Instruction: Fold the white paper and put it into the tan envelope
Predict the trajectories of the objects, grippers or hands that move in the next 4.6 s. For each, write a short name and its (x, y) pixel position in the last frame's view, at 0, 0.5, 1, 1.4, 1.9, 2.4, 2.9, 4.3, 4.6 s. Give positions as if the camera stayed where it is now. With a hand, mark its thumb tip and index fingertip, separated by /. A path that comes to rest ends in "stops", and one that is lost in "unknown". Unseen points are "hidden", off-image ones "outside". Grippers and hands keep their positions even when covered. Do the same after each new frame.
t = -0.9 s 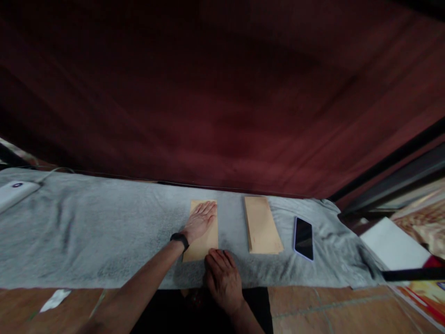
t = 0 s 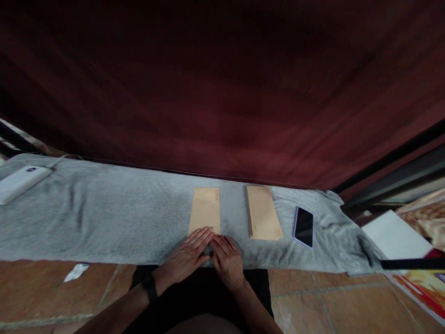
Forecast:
left hand: (208, 256)/(214, 235) (205, 265)/(209, 242) (205, 264)/(210, 242) (204, 264)/(209, 242) (205, 264)/(209, 243) (204, 264)/(207, 241) (200, 259)/(200, 237) (206, 250)/(212, 231) (197, 244)/(202, 226)
right hand: (217, 253)/(209, 241) (209, 251)/(204, 238) (213, 225)/(211, 211) (209, 219)/(207, 207) (200, 218)/(198, 207) (205, 233)/(204, 221) (206, 250)/(212, 231) (209, 246)/(211, 230) (209, 246)/(213, 228)

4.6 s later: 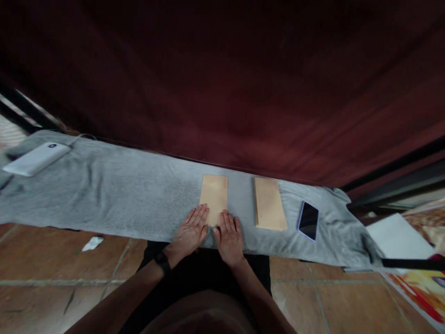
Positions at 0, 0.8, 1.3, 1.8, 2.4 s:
tan envelope: (213, 200) (213, 200) (213, 200) (214, 200) (228, 195)
left hand: (205, 227)/(210, 211) (216, 206)/(217, 193) (203, 215)/(201, 205) unknown
right hand: (216, 229)/(220, 214) (218, 230)/(223, 215) (222, 224)/(223, 213) (222, 223)/(223, 210) (238, 220)/(232, 219)

